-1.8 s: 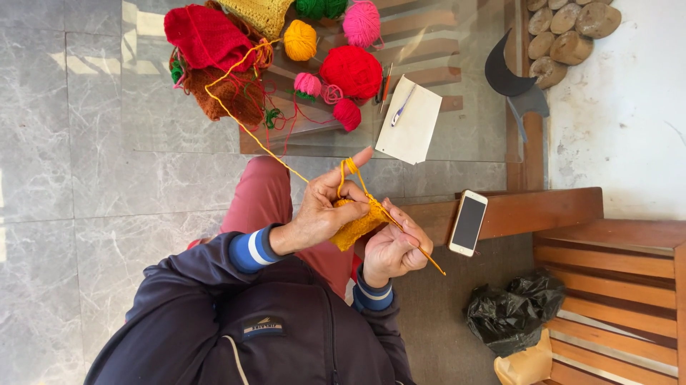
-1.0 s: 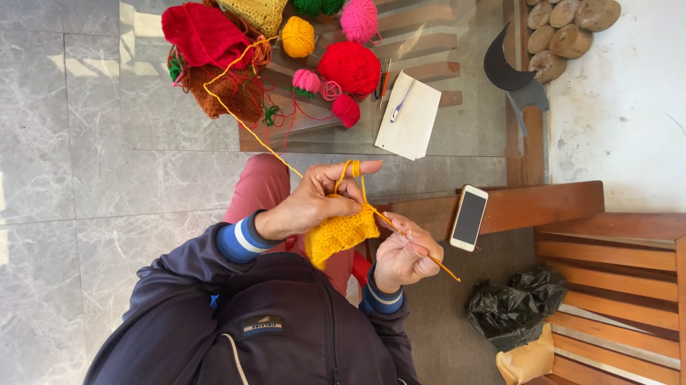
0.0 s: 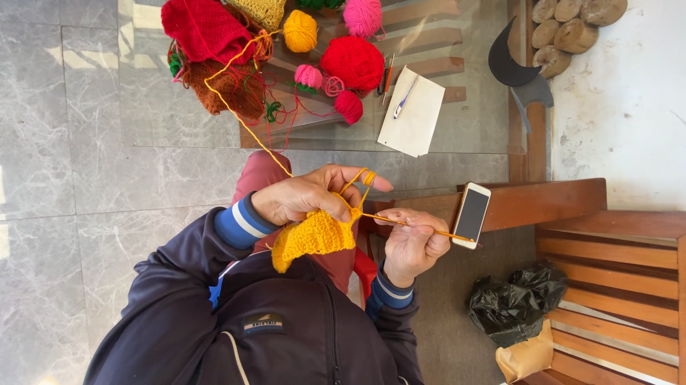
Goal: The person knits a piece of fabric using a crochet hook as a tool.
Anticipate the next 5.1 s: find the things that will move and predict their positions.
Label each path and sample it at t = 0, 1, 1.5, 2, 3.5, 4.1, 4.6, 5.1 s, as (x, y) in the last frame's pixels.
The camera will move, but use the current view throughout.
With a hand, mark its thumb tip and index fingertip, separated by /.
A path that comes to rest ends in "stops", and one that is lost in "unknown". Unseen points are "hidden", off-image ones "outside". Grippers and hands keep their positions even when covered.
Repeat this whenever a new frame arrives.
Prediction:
orange crochet hook: (416, 227) (389, 220) (410, 235) (405, 245) (403, 250) (409, 237) stops
yellow crocheted fabric piece: (315, 235) (352, 230) (354, 219) (350, 228) (330, 234) (354, 202) (345, 196) (325, 183)
left hand: (346, 222)/(388, 187) (380, 206)/(376, 150) (371, 202)/(377, 154) (363, 202)/(380, 164) (355, 211)/(387, 182) (359, 200)/(390, 180) (369, 197)/(378, 191) (381, 193)/(373, 211)
right hand: (435, 231)/(414, 224) (379, 216)/(384, 207) (413, 240)/(405, 227) (407, 256)/(404, 242) (399, 260)/(398, 243) (406, 236)/(401, 229) (405, 240)/(404, 230) (402, 230)/(405, 226)

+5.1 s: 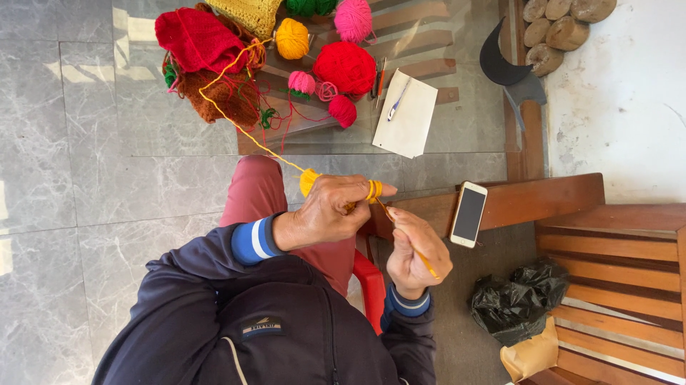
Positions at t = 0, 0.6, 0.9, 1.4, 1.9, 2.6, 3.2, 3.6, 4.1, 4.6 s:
orange crochet hook: (406, 236) (394, 222) (380, 220) (408, 221) (410, 213) (401, 214) (401, 216) (409, 228) (413, 226) (404, 216)
yellow crocheted fabric piece: (316, 184) (359, 233) (349, 235) (355, 235) (349, 239) (348, 243) (347, 245) (342, 247) (326, 241) (363, 219)
left hand: (372, 193)/(365, 210) (379, 214)/(368, 147) (375, 208)/(372, 150) (373, 211)/(373, 151) (371, 219)/(376, 152) (367, 221)/(379, 160) (365, 220)/(381, 166) (359, 222)/(386, 175) (352, 223)/(385, 182) (364, 205)/(368, 164)
right hand: (394, 228)/(397, 224) (395, 237)/(395, 220) (371, 217)/(378, 215) (419, 228)/(408, 220) (428, 216)/(422, 210) (417, 213)/(418, 202) (415, 218)/(418, 211) (416, 232)/(418, 230) (424, 225)/(424, 222) (416, 220)/(419, 217)

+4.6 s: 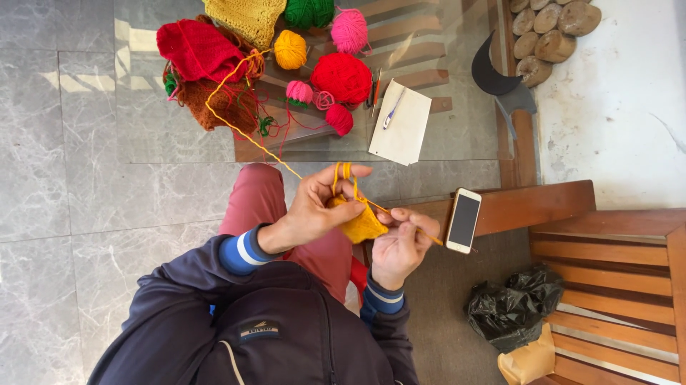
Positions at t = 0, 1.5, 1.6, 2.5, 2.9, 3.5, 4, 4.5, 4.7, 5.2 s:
yellow crocheted fabric piece: (361, 224) (351, 240) (353, 237) (347, 240) (345, 244) (320, 243) (336, 235) (352, 224) (352, 225) (359, 229)
left hand: (363, 209)/(366, 169) (363, 219)/(370, 169) (363, 220)/(371, 169) (360, 218)/(372, 175) (358, 223)/(370, 179) (348, 224)/(374, 192) (347, 219)/(375, 192) (356, 215)/(377, 178) (367, 219)/(366, 169) (366, 219)/(368, 170)
right hand: (413, 225)/(416, 221) (409, 223)/(411, 217) (408, 224)/(410, 218) (416, 219)/(421, 205) (414, 220)/(422, 202) (415, 226)/(422, 208) (419, 216)/(422, 204) (424, 212)/(424, 205) (421, 222)/(418, 213) (406, 226)/(404, 219)

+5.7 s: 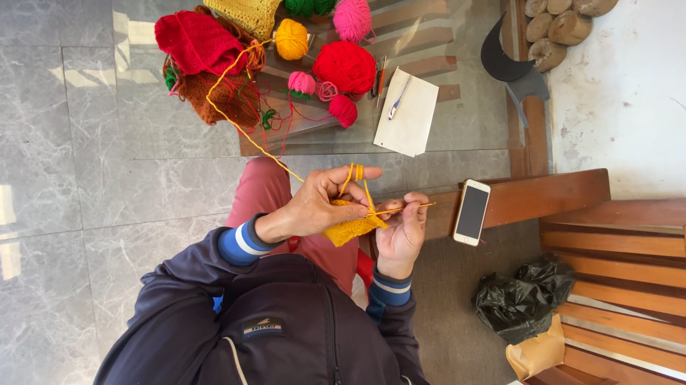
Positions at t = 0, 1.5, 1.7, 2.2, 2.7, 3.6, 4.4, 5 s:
orange crochet hook: (397, 211) (388, 256) (410, 269) (403, 275) (396, 249) (376, 255) (377, 243) (407, 270)
yellow crocheted fabric piece: (353, 226) (370, 239) (368, 272) (351, 265) (354, 273) (326, 260) (343, 275) (350, 279)
left hand: (370, 214)/(381, 170) (380, 246)/(381, 190) (383, 261)/(385, 200) (362, 256)/(353, 207) (364, 269)/(342, 203) (351, 253)/(341, 207) (352, 258)/(327, 201) (352, 250)/(347, 205)
right hand: (414, 205)/(410, 201) (375, 257)/(379, 254) (409, 277)/(410, 262) (402, 283)/(390, 266) (395, 249)/(386, 236) (363, 255)/(359, 251) (365, 246)/(362, 241) (406, 272)/(398, 261)

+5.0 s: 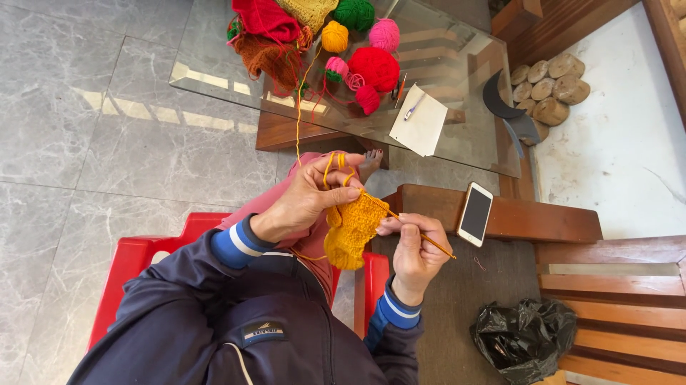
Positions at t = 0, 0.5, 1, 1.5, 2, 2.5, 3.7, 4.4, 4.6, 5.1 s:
orange crochet hook: (409, 226) (409, 224) (409, 225) (441, 239) (382, 217) (381, 210) hidden (406, 230) stops
yellow crocheted fabric piece: (353, 229) (351, 225) (351, 230) (347, 227) (330, 234) (342, 231) (352, 235) stops
left hand: (360, 194)/(361, 155) (360, 199)/(360, 178) (362, 200)/(361, 185) (364, 203)/(365, 177) (355, 208)/(361, 180) (366, 208)/(368, 186) stops
right hand: (409, 224)/(402, 219) (410, 223)/(402, 218) (414, 224)/(404, 219) (438, 226)/(416, 215) (364, 209)/(359, 202) (379, 202)/(373, 199) (412, 211)/(399, 204) (417, 237)/(395, 221) stops

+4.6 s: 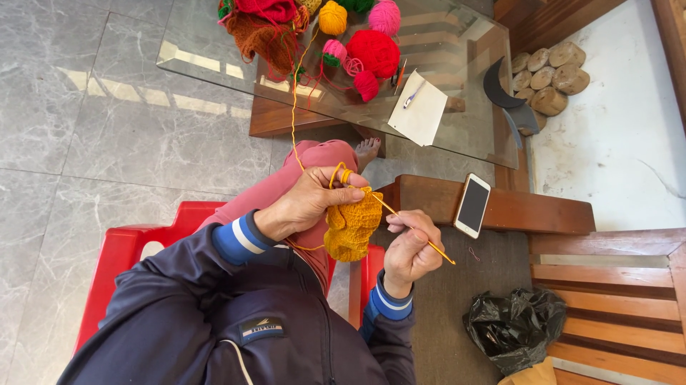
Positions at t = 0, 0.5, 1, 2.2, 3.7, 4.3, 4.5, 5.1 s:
orange crochet hook: (411, 228) (409, 226) (403, 225) (419, 226) (411, 233) (422, 213) (424, 215) (406, 237)
yellow crocheted fabric piece: (352, 226) (352, 225) (353, 225) (360, 235) (355, 233) (336, 232) (340, 231) (351, 218)
left hand: (362, 197)/(364, 181) (362, 197)/(365, 180) (362, 198)/(365, 181) (363, 234)/(358, 123) (377, 227)/(379, 159) (362, 211)/(376, 165) (359, 215)/(376, 167) (360, 207)/(373, 170)
right hand: (423, 237)/(399, 219) (420, 235)/(398, 218) (380, 209)/(386, 208) (415, 223)/(408, 216) (403, 221)/(400, 208) (418, 209)/(402, 210) (417, 212)/(403, 211) (385, 216)/(379, 210)

